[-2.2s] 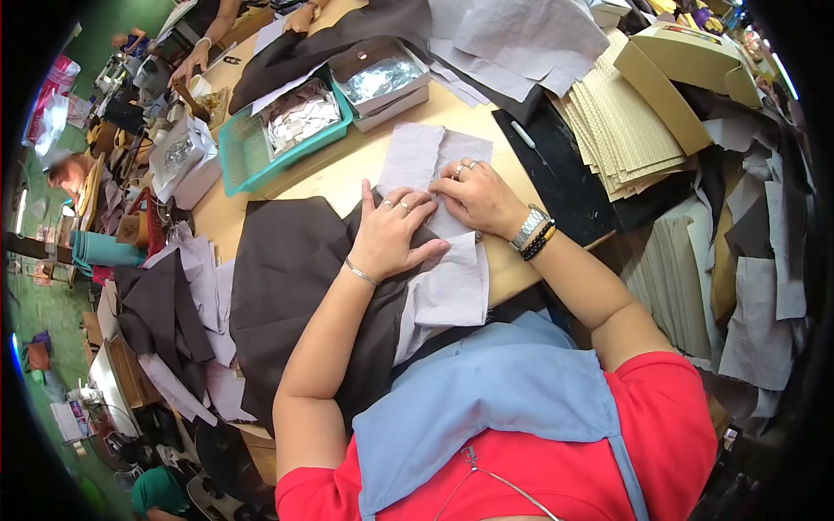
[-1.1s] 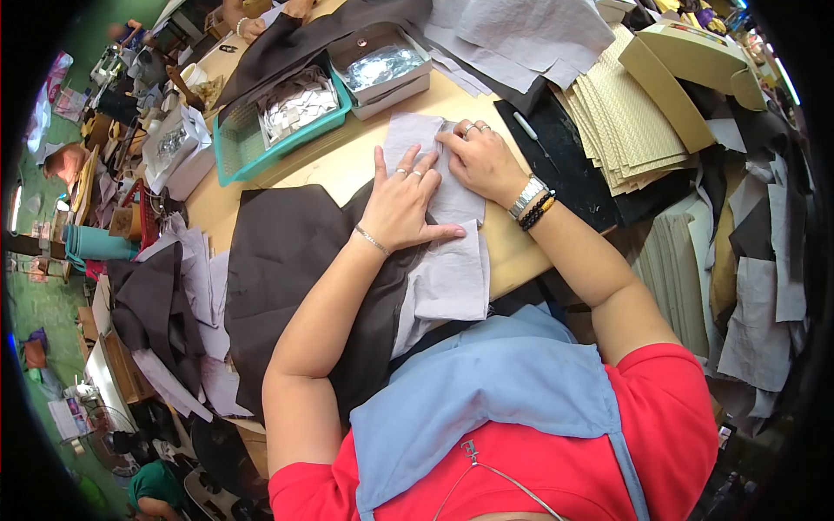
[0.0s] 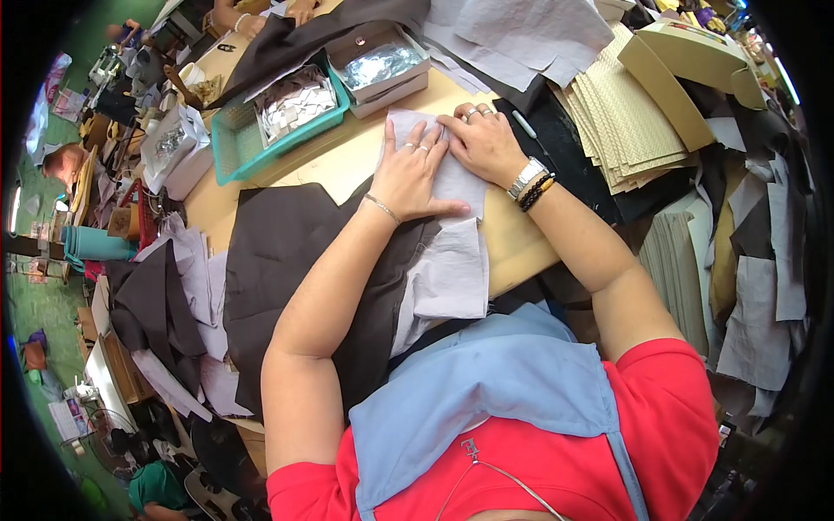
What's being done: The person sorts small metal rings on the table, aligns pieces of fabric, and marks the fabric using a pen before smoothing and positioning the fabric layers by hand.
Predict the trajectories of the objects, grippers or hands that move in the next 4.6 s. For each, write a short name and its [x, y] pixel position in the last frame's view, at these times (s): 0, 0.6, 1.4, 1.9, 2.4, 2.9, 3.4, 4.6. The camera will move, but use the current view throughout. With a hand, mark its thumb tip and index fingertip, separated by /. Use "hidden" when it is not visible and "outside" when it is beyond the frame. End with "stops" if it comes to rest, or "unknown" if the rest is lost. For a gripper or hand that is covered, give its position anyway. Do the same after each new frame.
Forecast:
dark brown and lavender sewn fabric piece: [358, 258] [352, 254] [347, 261] [345, 262] [340, 263] [337, 262] [334, 263] [332, 267]
left hand: [465, 212]/[440, 136] [456, 252]/[430, 187] [454, 269]/[426, 213] [438, 279]/[415, 239] [415, 258]/[408, 254] [412, 259]/[398, 233] stops
right hand: [454, 138]/[444, 121] [457, 153]/[440, 143] [451, 189]/[434, 182] [455, 217]/[427, 204] [424, 233]/[422, 224] [422, 230]/[411, 219] [425, 231]/[420, 220] [418, 219]/[415, 208]

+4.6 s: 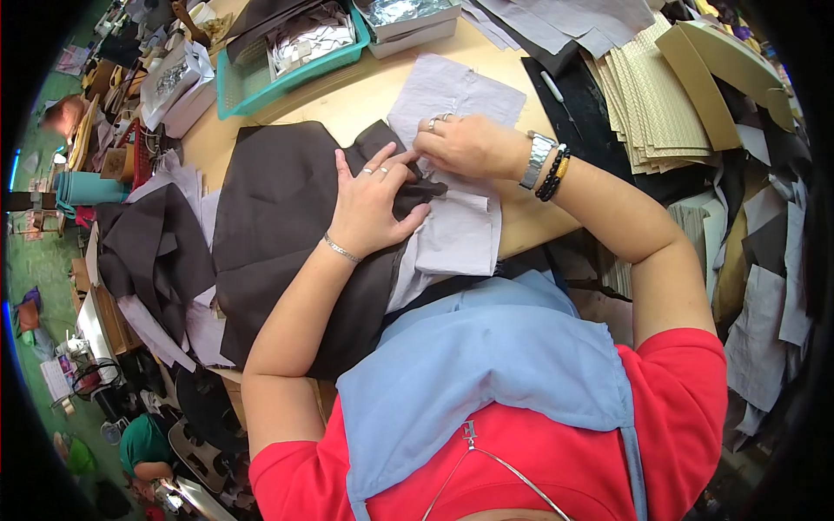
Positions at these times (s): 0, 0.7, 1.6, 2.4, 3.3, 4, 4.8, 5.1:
dark brown and lavender sewn fabric piece: [334, 208] [333, 209] [347, 209] [345, 207] [348, 203] [355, 218] [326, 195] [332, 197]
left hand: [420, 209]/[406, 185] [421, 209]/[408, 185] [430, 162]/[421, 168] [434, 192]/[427, 180] [434, 197]/[432, 179] [433, 289]/[445, 236] [397, 195]/[386, 151] [400, 213]/[397, 180]
right hand: [432, 166]/[430, 153] [429, 162]/[415, 151] [454, 195]/[451, 185] [454, 169]/[443, 163] [474, 118]/[457, 100] [491, 164]/[476, 107] [482, 95]/[487, 75] [413, 206]/[417, 152]

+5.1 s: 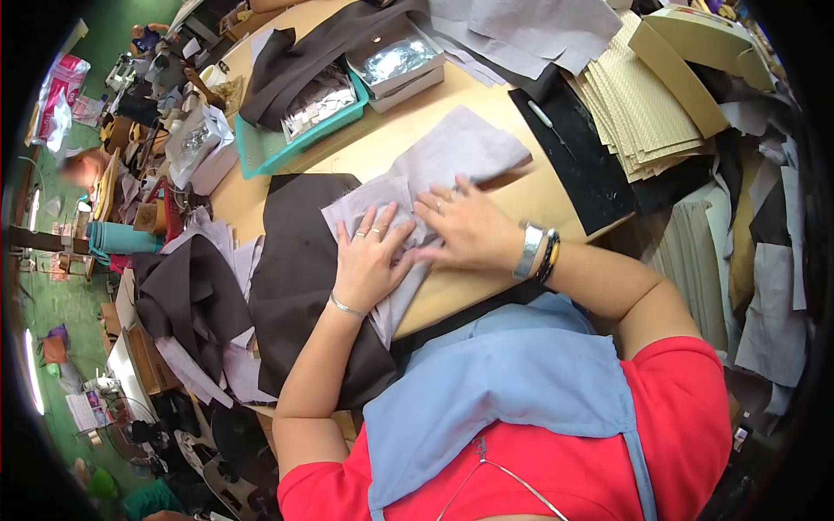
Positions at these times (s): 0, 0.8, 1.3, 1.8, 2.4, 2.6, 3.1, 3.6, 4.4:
dark brown and lavender sewn fabric piece: [352, 244] [356, 250] [363, 266] [359, 258] [358, 258] [353, 260] [350, 264] [347, 267] [351, 261]
left hand: [414, 253]/[408, 224] [400, 269]/[399, 263] [381, 201]/[358, 178] [384, 176]/[381, 175] [401, 212]/[400, 204] [394, 205]/[390, 197] [394, 209]/[393, 199] [397, 213]/[398, 200] [393, 196]/[383, 173]
right hand: [424, 246]/[422, 197] [443, 250]/[445, 205] [456, 209]/[449, 199] [436, 220]/[443, 195] [413, 206]/[409, 177] [407, 215]/[407, 181] [406, 213]/[405, 181] [411, 204]/[410, 178] [414, 198]/[416, 176]

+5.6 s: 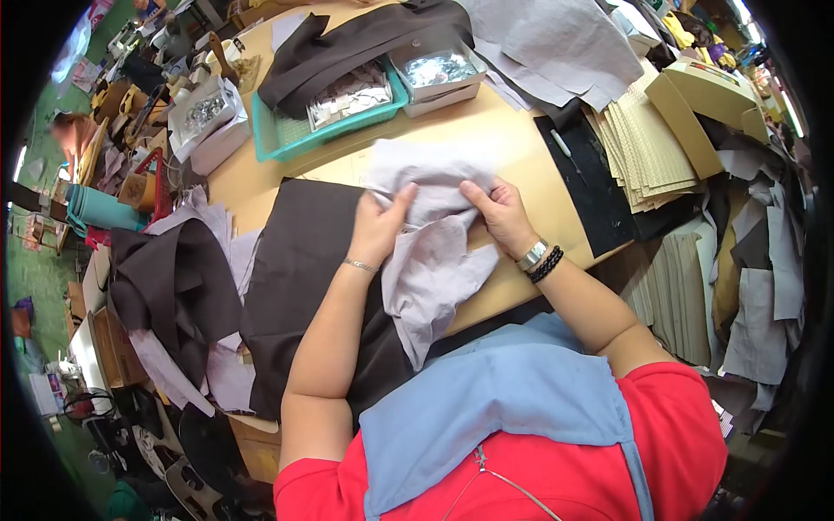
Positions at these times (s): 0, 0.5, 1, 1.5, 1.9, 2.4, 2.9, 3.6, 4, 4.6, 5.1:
dark brown and lavender sewn fabric piece: [375, 260] [299, 253] [382, 186] [407, 173] [394, 209] [312, 281] [333, 250] [351, 232] [363, 243] [356, 262] [302, 276]
left hand: [411, 184]/[404, 175] [142, 183]/[182, 137] [121, 216]/[132, 208] [434, 251]/[400, 186] [386, 236]/[370, 209] [134, 270]/[107, 237] [460, 169]/[460, 154] [462, 173]/[470, 168] [439, 182]/[431, 165] [340, 180]/[316, 155] [149, 208]/[153, 186]
right hand: [463, 186]/[456, 173] [389, 359]/[367, 281] [484, 132]/[478, 113] [478, 219]/[472, 209] [532, 175]/[533, 129] [504, 196]/[464, 156] [550, 108]/[494, 107] [466, 176]/[463, 154] [446, 207]/[443, 168] [359, 180]/[372, 169] [273, 248]/[247, 231]

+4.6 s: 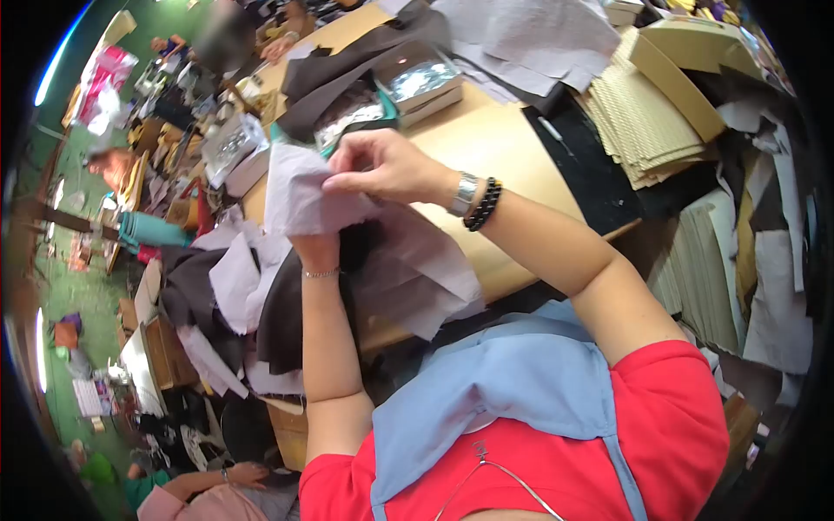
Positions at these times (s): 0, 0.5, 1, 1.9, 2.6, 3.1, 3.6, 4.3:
dark brown and lavender sewn fabric piece: [345, 254] [296, 263] [295, 291] [383, 275] [368, 279] stops
gray pen: [551, 130] [551, 130] [551, 130] [551, 130] [495, 175] [469, 195] [464, 198] [467, 208]
left hand: [332, 191]/[312, 173] [188, 223]/[190, 207] [218, 197]/[218, 200] [458, 228]/[446, 188] [461, 243]/[452, 199] [446, 260]/[434, 214] stops
right hand: [332, 189]/[344, 179] [255, 237]/[246, 230] [315, 232]/[302, 236] [519, 168]/[516, 157] [475, 189]/[476, 181] [449, 221]/[447, 209] [445, 227]/[445, 216] [448, 235]/[446, 225]

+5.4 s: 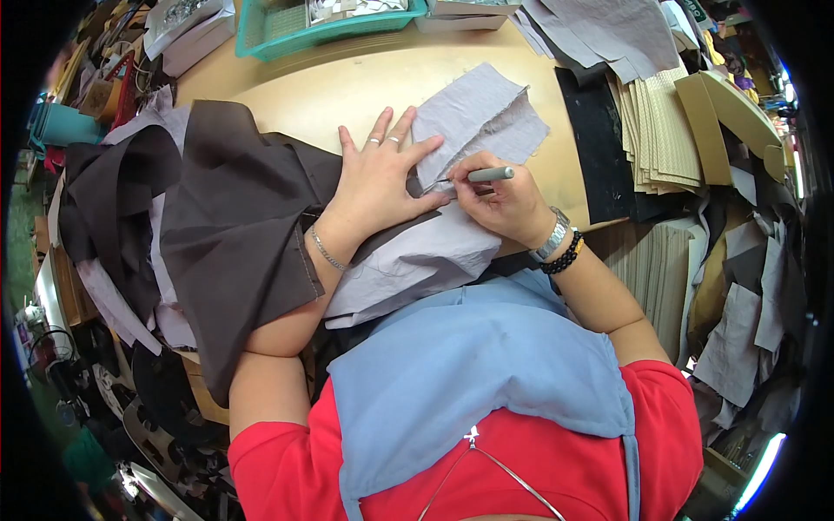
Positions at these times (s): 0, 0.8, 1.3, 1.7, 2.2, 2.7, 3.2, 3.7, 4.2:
gray pen: [483, 176] [476, 170] [493, 135] [491, 147] [486, 144] [525, 107] [535, 91] [575, 81] [553, 101]
right hand: [461, 186]/[461, 176] [454, 188]/[458, 175] [476, 149]/[481, 140] [464, 168]/[470, 155] [464, 166]/[469, 154] [503, 124]/[508, 116] [519, 107]/[525, 100] [548, 90]/[554, 86] [529, 113]/[535, 107]

